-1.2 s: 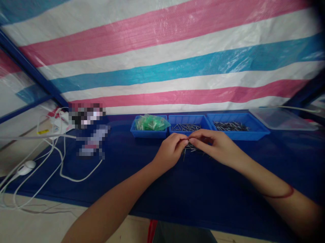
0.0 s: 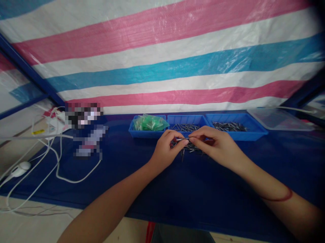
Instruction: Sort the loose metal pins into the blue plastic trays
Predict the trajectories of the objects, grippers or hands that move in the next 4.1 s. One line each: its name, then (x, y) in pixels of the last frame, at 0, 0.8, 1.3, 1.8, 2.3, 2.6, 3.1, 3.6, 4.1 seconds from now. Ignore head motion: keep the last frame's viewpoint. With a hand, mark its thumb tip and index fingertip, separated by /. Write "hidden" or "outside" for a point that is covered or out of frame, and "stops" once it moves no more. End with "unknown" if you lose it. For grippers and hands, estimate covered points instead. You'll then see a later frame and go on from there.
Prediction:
metal pin: hidden hidden (186, 140) (184, 141) (187, 136) (193, 135) hidden hidden hidden
left hand: (187, 143)/(184, 141) (188, 157)/(183, 155) (187, 143)/(187, 146) (184, 138)/(182, 138) (183, 139)/(183, 137) (188, 144)/(188, 142) (192, 154)/(192, 155) (191, 157)/(191, 158) (191, 158)/(191, 158)
right hand: (191, 140)/(188, 140) (225, 116)/(224, 121) (190, 142)/(186, 142) (185, 144)/(184, 144) (190, 140)/(189, 139) (201, 131)/(200, 135) (226, 123)/(227, 122) (216, 157)/(212, 155) (207, 152)/(207, 155)

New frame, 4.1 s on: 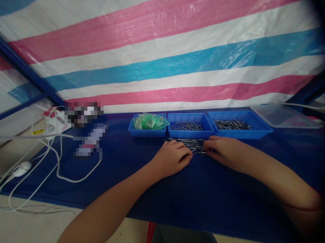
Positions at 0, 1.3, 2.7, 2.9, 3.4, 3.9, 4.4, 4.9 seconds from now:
metal pin: hidden hidden (186, 138) (188, 136) (231, 104) hidden hidden hidden
left hand: (192, 158)/(192, 158) (188, 151)/(187, 150) (183, 138)/(183, 138) (183, 138)/(183, 139) (186, 142)/(187, 138) (187, 153)/(189, 148) (186, 154)/(187, 150) (189, 150)/(188, 144)
right hand: (209, 151)/(209, 155) (199, 146)/(197, 149) (189, 142)/(189, 141) (193, 139)/(193, 139) (240, 108)/(238, 110) (210, 135)/(209, 138) (195, 150)/(190, 149) (195, 145)/(191, 148)

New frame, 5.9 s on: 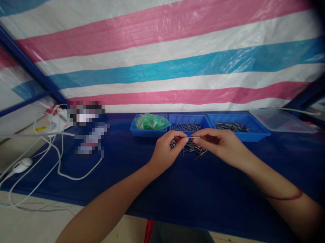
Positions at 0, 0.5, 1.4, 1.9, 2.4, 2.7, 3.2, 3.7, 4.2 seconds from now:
metal pin: (193, 138) (202, 127) hidden hidden hidden hidden hidden hidden hidden
left hand: (187, 141)/(187, 139) (190, 146)/(190, 141) (191, 157)/(192, 156) (189, 145)/(190, 143) (188, 141)/(187, 140) (188, 140)/(188, 140) (185, 139)/(186, 139) (192, 152)/(191, 147) (190, 154)/(188, 154)
right hand: (194, 142)/(191, 140) (211, 127)/(208, 127) (202, 136)/(200, 138) (194, 146)/(191, 149) (189, 147)/(187, 151) (188, 148)/(185, 151) (194, 139)/(193, 137) (225, 117)/(223, 115) (209, 128)/(205, 126)

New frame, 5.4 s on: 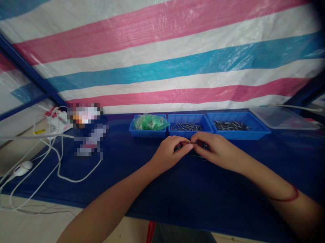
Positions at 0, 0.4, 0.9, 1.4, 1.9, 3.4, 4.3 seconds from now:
metal pin: hidden hidden hidden hidden hidden (191, 148) (190, 139)
right hand: (194, 146)/(193, 148) (192, 145)/(191, 147) (194, 141)/(193, 144) (193, 142)/(193, 143) (193, 142)/(192, 143) (197, 149)/(196, 148) (192, 143)/(190, 142)

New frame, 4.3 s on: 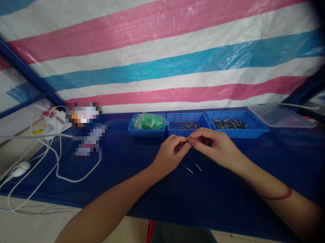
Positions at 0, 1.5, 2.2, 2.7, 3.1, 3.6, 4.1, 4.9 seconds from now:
pile of loose metal pins: (189, 147) (189, 147) (189, 149) (191, 151) (194, 152) (189, 156) (191, 150) (191, 150)
left hand: (190, 145)/(191, 144) (186, 182)/(187, 167) (185, 161)/(173, 141) (189, 163)/(179, 141) (194, 161)/(186, 143) (196, 167)/(187, 148) (198, 173)/(189, 166) (189, 157)/(187, 156)
right hand: (191, 142)/(189, 141) (212, 166)/(202, 164) (199, 155)/(199, 143) (196, 164)/(197, 146) (200, 165)/(197, 151) (201, 168)/(193, 167) (196, 168)/(191, 168) (195, 157)/(191, 156)

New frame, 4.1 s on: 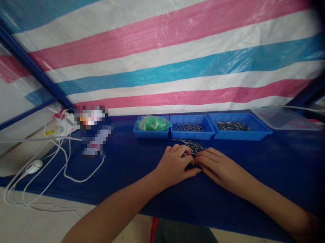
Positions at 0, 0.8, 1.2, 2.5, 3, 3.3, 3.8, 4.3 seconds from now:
metal pin: hidden (193, 156) (188, 134) (209, 121) hidden hidden hidden hidden
left hand: (201, 172)/(193, 165) (193, 156)/(191, 156) (192, 140)/(193, 138) (198, 155)/(195, 142) (196, 157)/(194, 155) (194, 154)/(191, 151) (190, 144)/(190, 146) (191, 142)/(191, 139)
right hand: (199, 167)/(195, 168) (198, 156)/(195, 156) (191, 134)/(190, 135) (214, 126)/(212, 125) (218, 124)/(217, 122) (197, 144)/(197, 146) (194, 148)/(193, 149) (196, 142)/(195, 144)

